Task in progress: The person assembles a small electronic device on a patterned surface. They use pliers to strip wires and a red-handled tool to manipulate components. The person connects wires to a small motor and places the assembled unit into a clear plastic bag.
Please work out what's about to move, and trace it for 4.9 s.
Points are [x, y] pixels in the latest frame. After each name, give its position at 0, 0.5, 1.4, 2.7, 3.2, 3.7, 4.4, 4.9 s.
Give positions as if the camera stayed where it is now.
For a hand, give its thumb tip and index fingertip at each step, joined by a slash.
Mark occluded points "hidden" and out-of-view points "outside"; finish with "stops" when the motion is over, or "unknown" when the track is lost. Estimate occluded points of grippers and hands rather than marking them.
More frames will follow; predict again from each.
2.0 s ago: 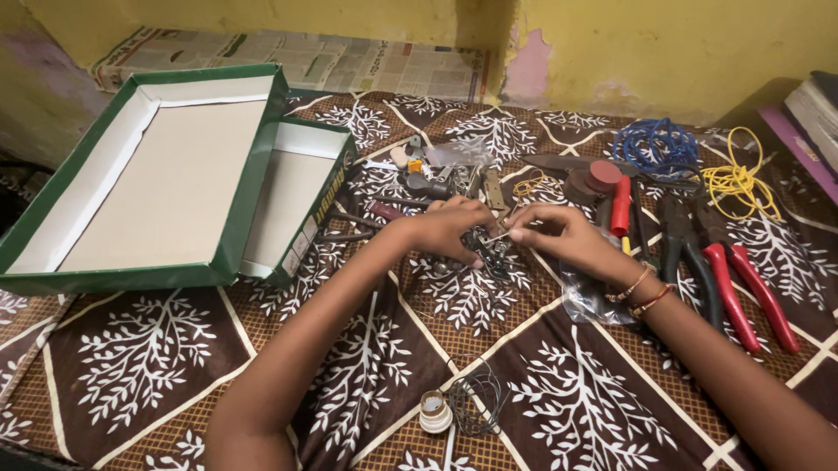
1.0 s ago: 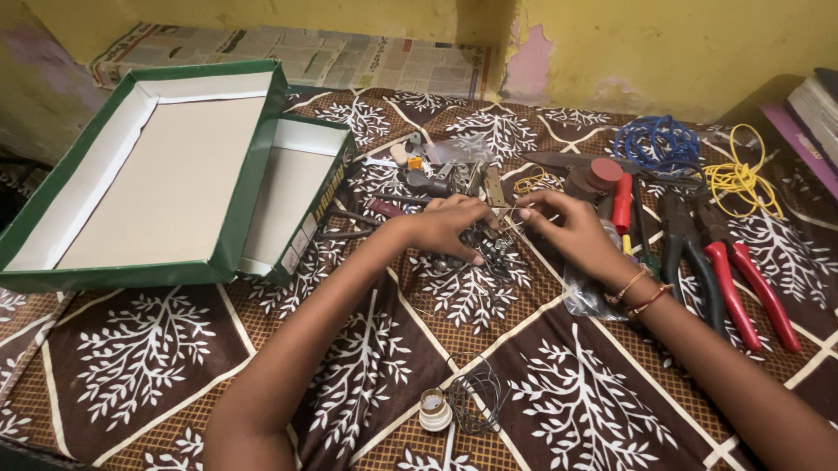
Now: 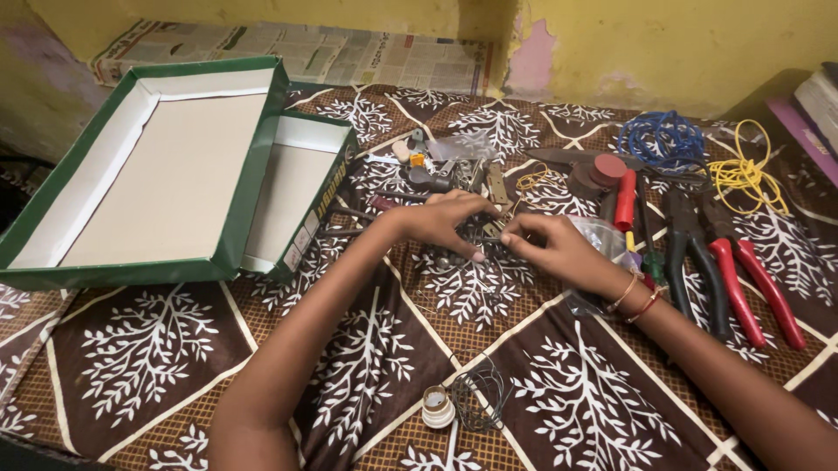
small black metal bead cluster: [490, 232] [497, 236] [498, 226] [495, 222] stops
left hand: [478, 267]/[499, 212] [487, 250]/[485, 246] [491, 235]/[475, 241] [489, 235]/[468, 233] [490, 234]/[469, 235] [491, 233]/[466, 234] [488, 224]/[484, 224] [489, 229]/[485, 229]
right hand: [506, 241]/[504, 239] [513, 228]/[503, 233] [513, 222]/[514, 218] [507, 232]/[512, 226] [512, 226]/[516, 219] [517, 208]/[524, 206] [518, 235]/[508, 202] [508, 225]/[517, 220]

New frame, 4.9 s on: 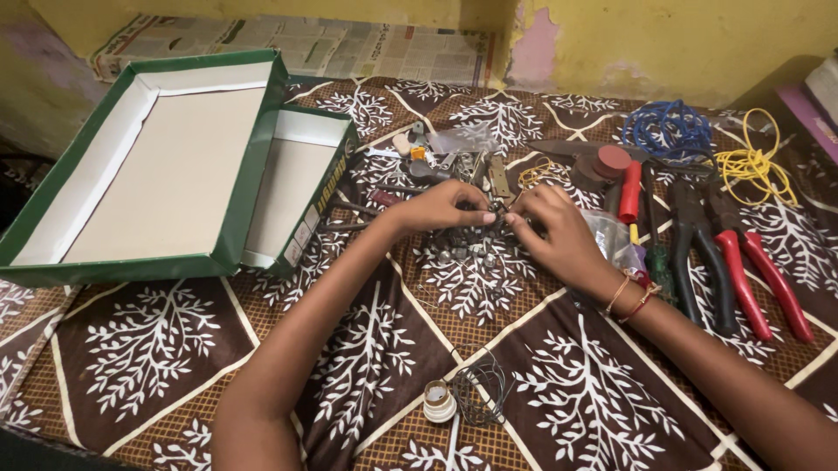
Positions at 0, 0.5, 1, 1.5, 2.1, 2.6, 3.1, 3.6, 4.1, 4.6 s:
right hand: [509, 219]/[518, 214] [528, 202]/[535, 204] [518, 211]/[522, 211] [522, 228]/[493, 200] [524, 201]/[528, 197] [512, 220]/[507, 212] [526, 207]/[530, 203] [514, 216]/[509, 206] [516, 220]/[501, 203] [529, 202]/[523, 195]

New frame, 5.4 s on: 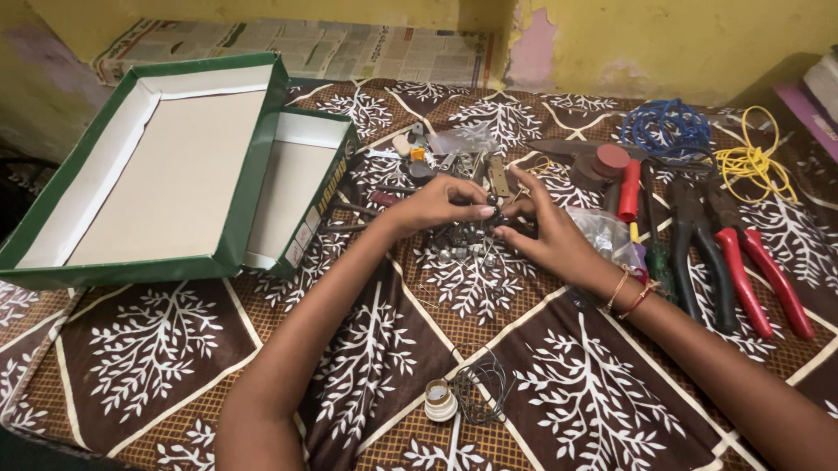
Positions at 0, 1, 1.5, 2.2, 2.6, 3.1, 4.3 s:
small black metal bead cluster: [498, 215] [502, 209] [491, 192] [509, 210] hidden hidden [415, 129]
left hand: [487, 216]/[487, 217] [492, 210]/[481, 220] [489, 201]/[480, 213] [502, 213]/[496, 215] [486, 200]/[484, 198] [459, 209]/[461, 194] [427, 127]/[428, 152]
right hand: [498, 236]/[513, 167] [514, 232]/[509, 170] [543, 198]/[532, 167] [506, 228]/[505, 202] [567, 174]/[568, 160] [531, 201]/[521, 188] [476, 236]/[463, 217]

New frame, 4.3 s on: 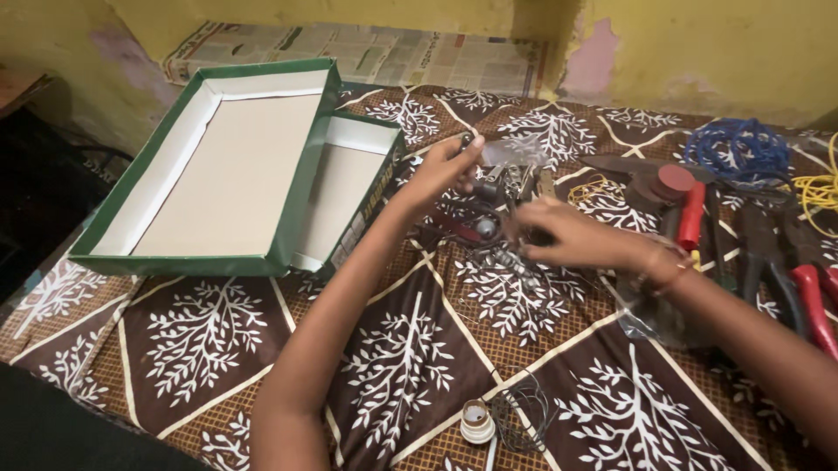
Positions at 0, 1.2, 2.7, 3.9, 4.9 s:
small clear zip bag: [515, 152] [517, 144] [575, 157] [571, 150] [571, 150]
left hand: [479, 139]/[478, 164] [506, 167]/[497, 197] [482, 157]/[481, 185] [448, 127]/[442, 157] [456, 143]/[442, 168]
right hand: [524, 254]/[511, 233] [569, 183]/[532, 155] [581, 155]/[567, 142] [477, 248]/[453, 186] [480, 201]/[481, 182]

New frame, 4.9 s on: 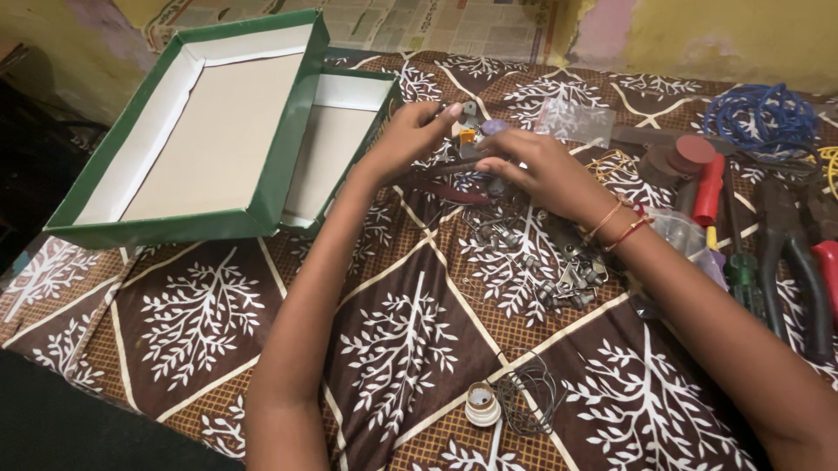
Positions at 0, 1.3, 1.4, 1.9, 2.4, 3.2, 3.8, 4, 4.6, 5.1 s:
small black metal bead cluster: hidden [562, 166] [562, 172] [568, 201] [589, 235] [600, 232] [605, 228] [609, 230] [599, 231] [598, 231]
left hand: [457, 109]/[441, 137] [562, 181]/[556, 182] [577, 186]/[563, 190] [589, 215]/[584, 212] [620, 261]/[603, 265] [604, 243]/[617, 234] stops
right hand: [482, 171]/[483, 151] [600, 223]/[585, 159] [636, 260]/[617, 191] [641, 218]/[622, 171] [609, 243]/[605, 223] [628, 211]/[635, 223] [639, 236]/[621, 200] [636, 239]/[618, 208] [651, 176]/[673, 207] [656, 174]/[690, 213]

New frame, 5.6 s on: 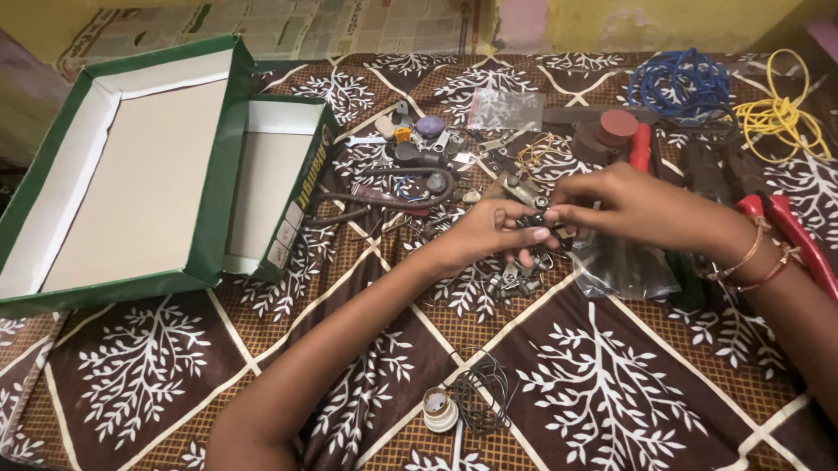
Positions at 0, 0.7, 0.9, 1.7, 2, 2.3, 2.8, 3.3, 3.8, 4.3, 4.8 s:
small black metal bead cluster: [534, 220] [537, 222] [533, 224] [535, 223] [538, 219] [563, 178] [656, 140] [620, 159] [619, 162] [611, 161] [602, 156]
red-handled tool: [640, 148] [640, 148] [640, 148] [640, 148] [640, 148] [640, 148] [640, 148] [640, 148] [717, 162] [702, 158] [732, 113]
left hand: [543, 234]/[558, 225] [543, 236]/[556, 228] [543, 236]/[555, 231] [544, 235]/[558, 227] [551, 232]/[559, 227] [578, 197]/[577, 161] [659, 158]/[657, 143] [626, 167]/[630, 168] [615, 158]/[616, 172] [608, 156]/[610, 166] [607, 157]/[608, 166]
right hand: [551, 216]/[552, 212] [560, 228]/[553, 206] [567, 177]/[610, 209] [585, 161]/[618, 193] [563, 199]/[565, 188] [587, 175]/[573, 164] [676, 148]/[665, 134] [667, 184]/[655, 157] [664, 189]/[651, 150] [643, 159]/[643, 122] [693, 111]/[705, 63]

